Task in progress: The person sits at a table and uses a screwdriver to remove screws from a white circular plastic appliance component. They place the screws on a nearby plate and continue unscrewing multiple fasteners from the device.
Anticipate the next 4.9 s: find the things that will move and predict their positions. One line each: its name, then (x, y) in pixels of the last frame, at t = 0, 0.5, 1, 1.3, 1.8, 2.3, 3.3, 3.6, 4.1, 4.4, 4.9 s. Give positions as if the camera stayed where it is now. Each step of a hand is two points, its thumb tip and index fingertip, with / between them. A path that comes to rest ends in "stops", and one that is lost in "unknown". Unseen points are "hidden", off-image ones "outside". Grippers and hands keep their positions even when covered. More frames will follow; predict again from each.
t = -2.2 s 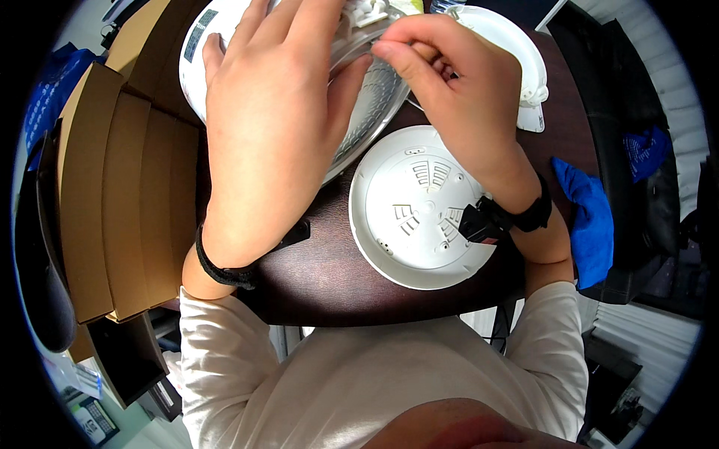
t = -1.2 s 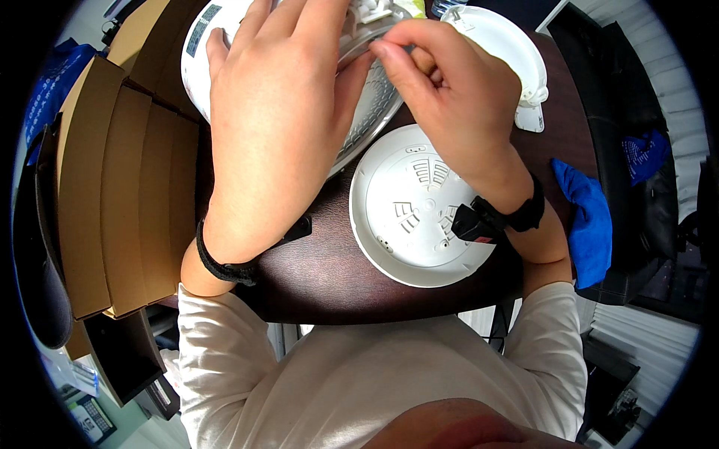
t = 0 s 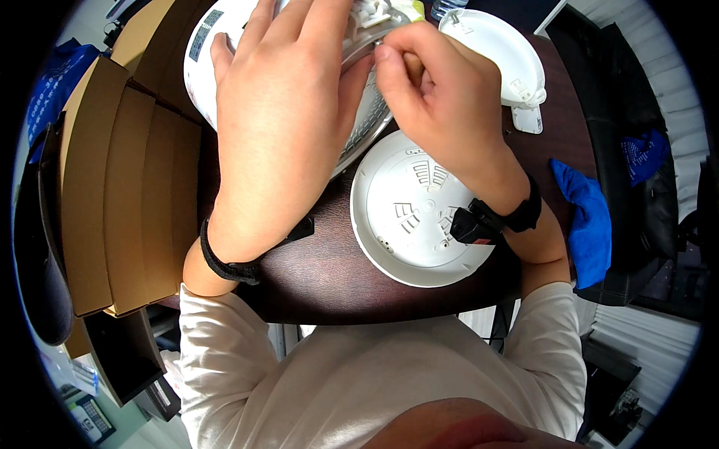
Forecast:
white rice cooker body with metal base: (304, 67) (305, 66) (306, 64) (303, 64) (299, 69) (274, 88) (324, 103) (316, 99) (296, 114) (267, 134) (256, 139)
left hand: (370, 58)/(377, 0) (364, 54)/outside (369, 55)/outside (372, 49)/outside (365, 57)/outside (318, 60)/(320, 3) (361, 68)/(343, 22) (346, 79)/(346, 13) (272, 101)/(256, 34) (248, 128)/(197, 50) (245, 148)/(184, 89)
right hand: (372, 57)/(393, 64) (373, 61)/(396, 50) (380, 53)/(400, 48) (375, 56)/(395, 42) (372, 50)/(388, 42) (366, 48)/(374, 61) (512, 146)/(517, 135) (508, 135)/(511, 127) (508, 135)/(511, 128) (510, 134)/(514, 130) (501, 130)/(512, 127)

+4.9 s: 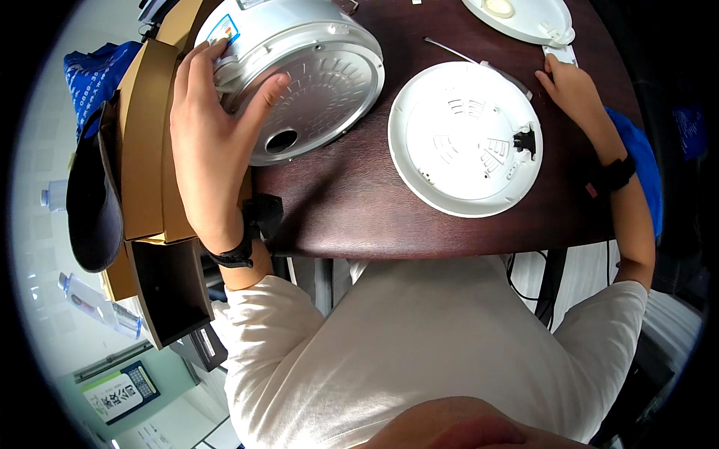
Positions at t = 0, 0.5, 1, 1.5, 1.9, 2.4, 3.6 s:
white rice cooker body with metal base: (292, 71) (291, 68) (292, 70) (291, 72) (276, 76) (309, 33) (309, 19)
left hand: (284, 78)/(228, 40) (284, 72)/(246, 34) (288, 76)/(247, 30) (298, 72)/(260, 8) (277, 76)/(234, 33) (291, 40)/(245, 22) (335, 1)/outside
right hand: (539, 72)/(550, 69) (538, 67)/(547, 62) (543, 70)/(551, 69) (426, 12)/(420, 24) (370, 8)/(367, 22) outside outside

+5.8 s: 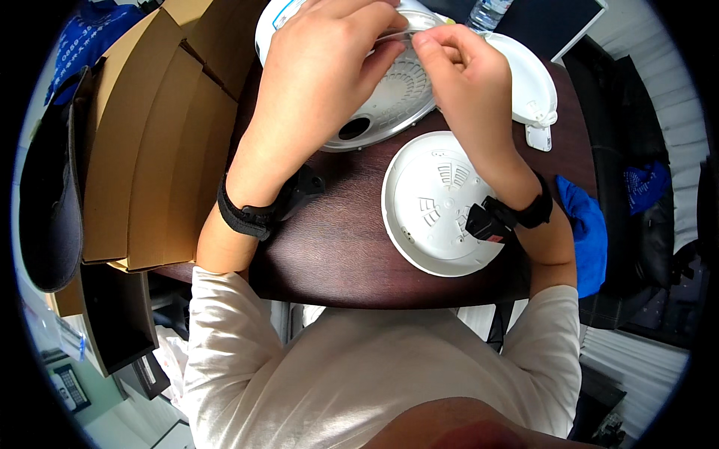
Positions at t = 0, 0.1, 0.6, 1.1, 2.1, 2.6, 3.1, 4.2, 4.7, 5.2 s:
white rice cooker body with metal base: (354, 65) (354, 65) (352, 65) (351, 66) (356, 67) (353, 66) (353, 64) (365, 71) (369, 67) (372, 61)
left hand: (402, 45)/(403, 21) (404, 46)/(402, 22) (402, 44)/(402, 23) (398, 43)/(400, 22) (395, 43)/(401, 21) (396, 44)/(403, 19) (397, 55)/(409, 20) (392, 48)/(414, 20) (367, 48)/(393, 19) (379, 45)/(412, 17)
right hand: (414, 43)/(419, 51) (416, 41)/(413, 50) (419, 58)/(430, 48) (413, 51)/(429, 48) (404, 45)/(426, 58) (409, 49)/(423, 49) (412, 44)/(430, 53) (504, 111)/(514, 119) (497, 161)/(496, 150) (492, 164)/(487, 155)

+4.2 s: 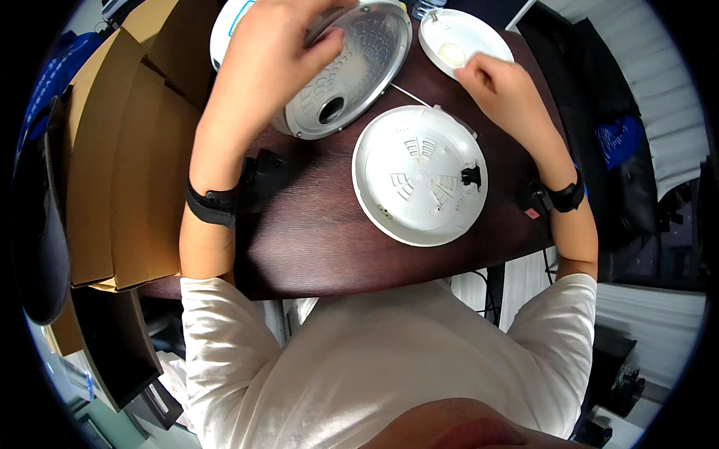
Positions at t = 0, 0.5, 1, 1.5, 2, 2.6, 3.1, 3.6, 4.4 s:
white rice cooker body with metal base: (316, 52) (319, 48) (322, 42) (320, 38) (313, 39) stops
gray-handled screwdriver: (437, 109) (437, 109) (434, 108) (472, 92) (470, 66) (466, 68) stops
left hand: (339, 26)/outside (315, 31)/outside (327, 27)/outside (333, 20)/outside stops
right hand: (458, 73)/(470, 79) (460, 125)/(458, 115) (456, 128)/(450, 121) (499, 114)/(490, 98) (506, 116)/(496, 78) (501, 115)/(492, 84) (505, 118)/(498, 85) (501, 119)/(496, 84) (501, 124)/(496, 88)

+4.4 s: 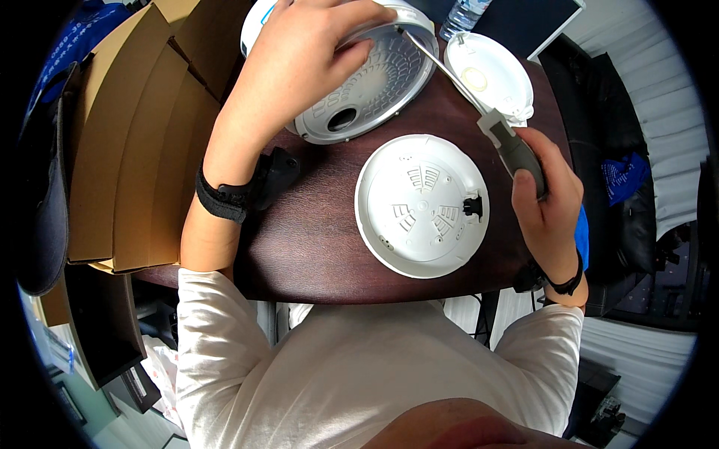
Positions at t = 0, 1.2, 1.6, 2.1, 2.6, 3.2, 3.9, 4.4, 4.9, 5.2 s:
right hand: (514, 168)/(515, 132) (496, 149)/(494, 144) (521, 131)/(493, 143) (499, 146)/(516, 126) (500, 142)/(515, 123) (514, 103)/(492, 123) (473, 141)/(496, 119) (493, 129)/(491, 127) (491, 132)/(481, 128) (486, 135)/(485, 132)

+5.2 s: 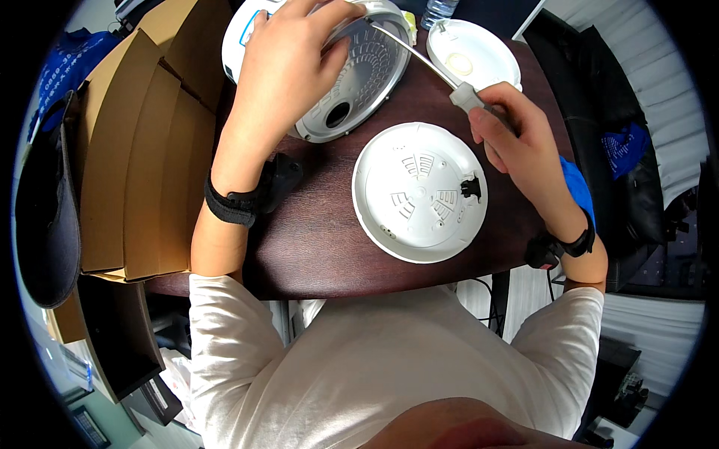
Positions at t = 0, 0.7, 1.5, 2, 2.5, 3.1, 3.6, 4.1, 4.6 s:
gray-handled screwdriver: (458, 90) (457, 85) (459, 86) (456, 81) (458, 81) (470, 85) (463, 80) (465, 70) (454, 79)
right hand: (469, 115)/(469, 112) (478, 87)/(456, 117) (459, 118)/(478, 89) (461, 102)/(467, 104) (466, 105)/(470, 99) (479, 108)/(489, 91) (471, 102)/(480, 88) (472, 92)/(486, 82) (473, 82)/(471, 110)

